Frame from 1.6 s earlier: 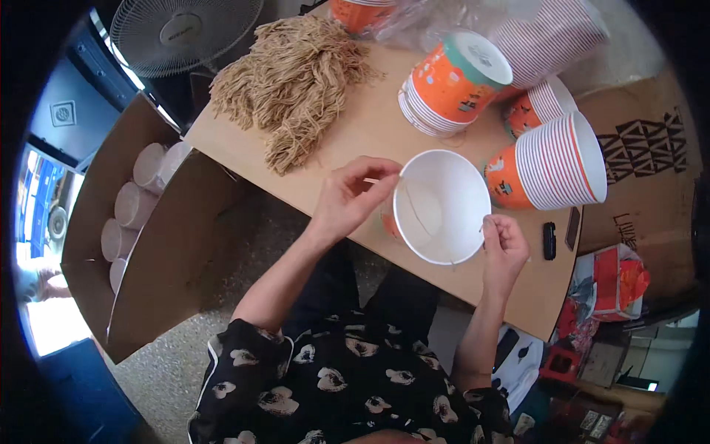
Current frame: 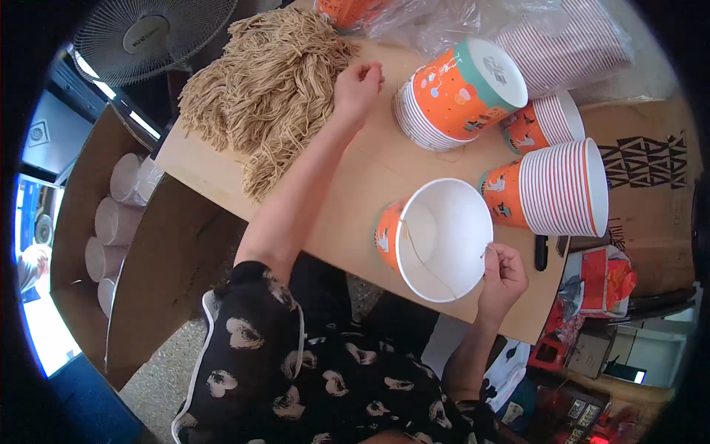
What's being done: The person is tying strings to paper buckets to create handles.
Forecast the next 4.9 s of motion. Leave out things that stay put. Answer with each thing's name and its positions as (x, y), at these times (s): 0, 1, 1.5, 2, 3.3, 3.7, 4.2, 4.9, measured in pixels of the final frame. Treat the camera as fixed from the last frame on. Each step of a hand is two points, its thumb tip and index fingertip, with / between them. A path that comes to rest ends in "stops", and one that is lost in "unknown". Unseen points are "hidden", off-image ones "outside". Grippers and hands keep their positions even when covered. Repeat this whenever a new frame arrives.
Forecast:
orange paper bucket with white interior: (440, 239) (433, 254) (433, 261) (431, 261) (452, 268) stops
tan twine string: (426, 268) (428, 313) (464, 308) (476, 294) (494, 292) (483, 286) (473, 292) (487, 285)
left hand: (382, 68)/(387, 70) (450, 259)/(465, 239) (478, 283)/(497, 254) (481, 284)/(486, 270) (506, 279)/(502, 275) (503, 283)/(508, 267) (503, 295)/(517, 250) (459, 296)/(473, 274)
right hand: (491, 251)/(492, 247) (481, 266)/(466, 260) (490, 272)/(485, 262) (505, 270)/(499, 263) (523, 296)/(514, 282) (503, 298)/(521, 277) (497, 298)/(508, 287) (502, 286)/(503, 282)

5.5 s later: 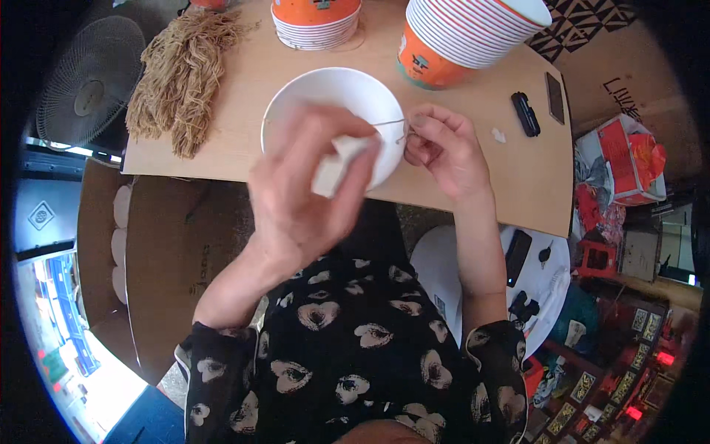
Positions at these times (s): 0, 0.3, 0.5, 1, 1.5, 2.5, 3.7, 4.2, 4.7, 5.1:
orange paper bucket with white interior: (333, 131) (328, 127) (337, 117) (337, 113) (333, 116) (338, 121) (334, 120) (317, 116) stops
tan twine string: (388, 123) (395, 130) (381, 130) (374, 121) (391, 132) (372, 139) (399, 142) (385, 137) (357, 143) (378, 136)
left hand: (377, 159)/(375, 139) (400, 149)/(394, 134) (396, 139)/(396, 127) (397, 130)/(395, 127) (395, 136)/(398, 118) (389, 161)/(388, 157) (395, 155)/(392, 147) (385, 147)/(379, 142) (365, 153)/(369, 151) (367, 143)/(374, 138)
right hand: (418, 119)/(407, 125) (416, 122)/(405, 121) (419, 121)/(407, 120) (410, 138)/(409, 119) (410, 131)/(405, 124) (411, 136)/(405, 140) (423, 128)/(413, 134) (405, 125)/(395, 128) (422, 145)/(423, 130) (498, 139)/(501, 136)

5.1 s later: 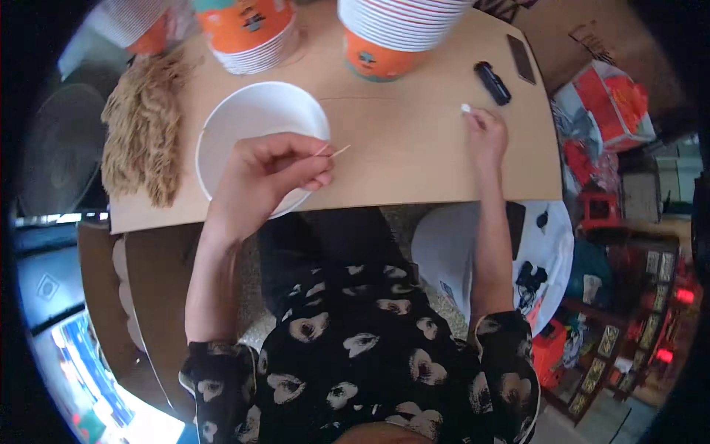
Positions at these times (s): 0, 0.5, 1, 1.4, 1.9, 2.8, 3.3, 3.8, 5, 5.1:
orange paper bucket with white interior: (263, 149) (261, 150) (263, 152) (265, 150) (263, 151) (271, 158) (274, 157) (272, 150) stops
tan twine string: (331, 152) (327, 151) (336, 154) (341, 157) (333, 162) (351, 182) (333, 166) (329, 161) (315, 144) (314, 141)
left hand: (321, 163)/(328, 154) (323, 160)/(331, 153) (322, 163)/(335, 149) (324, 163)/(340, 152) (325, 164)/(327, 168) (336, 180)/(343, 181) (319, 176)/(348, 152) (325, 181)/(346, 150) (316, 177)/(325, 176) (313, 176)/(323, 172)
right hand: (468, 116)/(471, 112) (385, 141)/(380, 150) (355, 151)/(356, 158) (363, 158)/(360, 150) (431, 193)/(424, 202) (373, 178)/(370, 178) (369, 169)/(366, 161) (364, 161)/(364, 151) (346, 143)/(340, 147) (345, 142)/(338, 147)

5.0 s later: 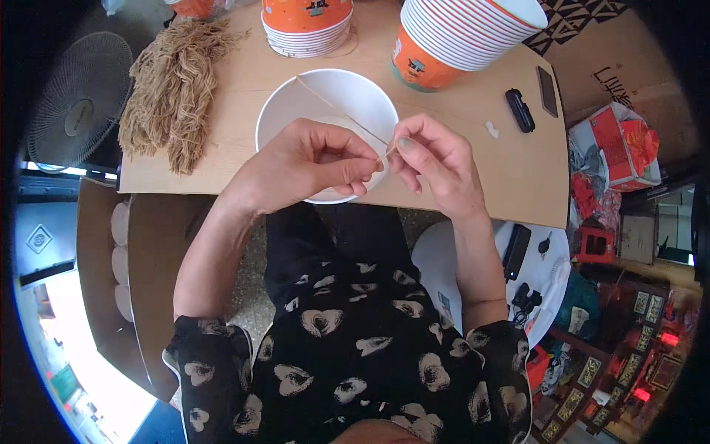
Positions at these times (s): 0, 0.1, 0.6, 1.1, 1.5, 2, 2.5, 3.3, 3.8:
orange paper bucket with white interior: (327, 135) (324, 134) (321, 132) (316, 132) (317, 131) (320, 122) (320, 123) (314, 122) (316, 117)
tan twine string: (374, 135) (373, 133) (371, 134) (365, 130) (372, 129) (365, 129) (363, 128) (356, 128) (353, 132)
left hand: (371, 167)/(376, 168) (368, 165)/(374, 164) (362, 167)/(367, 166) (362, 153)/(365, 159) (365, 157)/(373, 161) (365, 159)/(372, 149) (359, 156)/(359, 152) (357, 152)/(359, 146) (357, 143)/(360, 121)
right hand: (405, 141)/(396, 144) (404, 140)/(394, 143) (396, 137)/(389, 148) (399, 135)/(389, 141) (406, 134)/(394, 140) (390, 130)/(378, 131) (381, 127)/(379, 141) (379, 129)/(367, 131) (373, 130)/(366, 141)

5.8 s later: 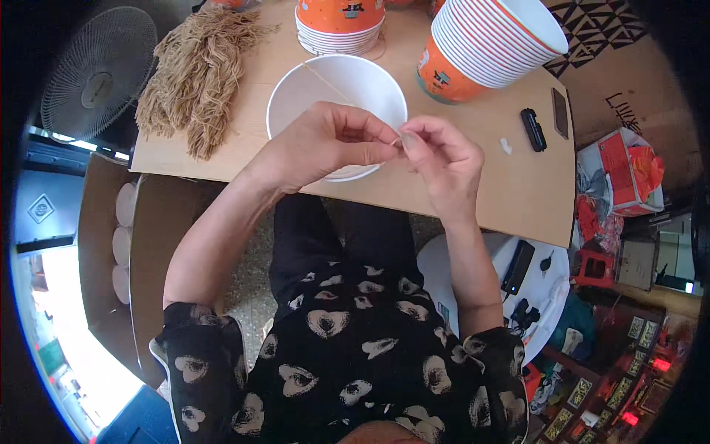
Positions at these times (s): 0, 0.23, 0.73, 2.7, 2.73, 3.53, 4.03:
orange paper bucket with white interior: (336, 117) (336, 116) (343, 117) (338, 115) (337, 115) (305, 116) (305, 112)
tan twine string: (392, 140) (395, 138) (399, 134) (405, 140) (404, 141) (362, 119) (349, 120)
left hand: (390, 154)/(394, 145) (389, 155)/(392, 148) (396, 145)/(396, 147) (394, 139)/(403, 142) (393, 140)/(402, 143) (346, 136)/(352, 152) (322, 155)/(324, 151)
right hand: (403, 140)/(403, 126) (412, 133)/(412, 119) (419, 138)/(414, 126) (437, 133)/(432, 123) (436, 132)/(430, 123) (387, 139)/(381, 135) (362, 137)/(358, 130)

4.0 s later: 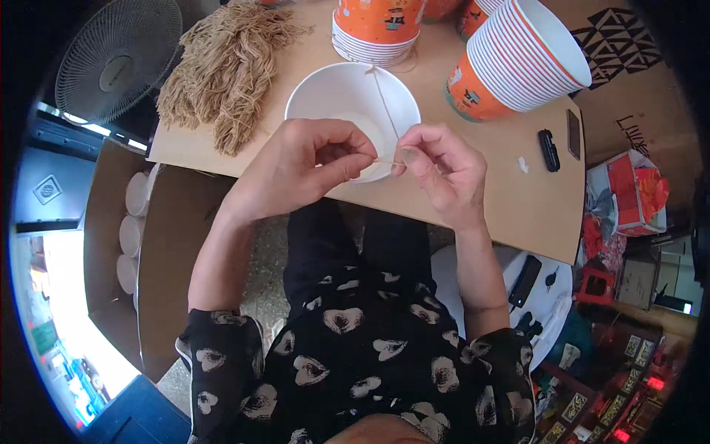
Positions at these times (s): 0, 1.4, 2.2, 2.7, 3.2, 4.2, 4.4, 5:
orange paper bucket with white interior: (353, 122) (345, 113) (341, 114) (335, 115) (339, 116) (346, 118) (342, 120) (345, 115)
tan twine string: (396, 135) (377, 110) (378, 113) (379, 116) (383, 117) (386, 118) (386, 117) (385, 107)
left hand: (367, 166)/(368, 163) (355, 155)/(361, 143) (356, 151)/(357, 137) (361, 160)/(363, 150) (365, 154)/(367, 146) (366, 148)/(367, 144) (352, 137)/(359, 142) (362, 153)/(367, 150)
right hand: (408, 153)/(403, 146) (376, 137)/(369, 138) (382, 128)/(377, 131) (388, 123)/(381, 135) (392, 126)/(387, 135) (385, 131)/(387, 158) (394, 129)/(391, 147) (387, 127)/(378, 130)

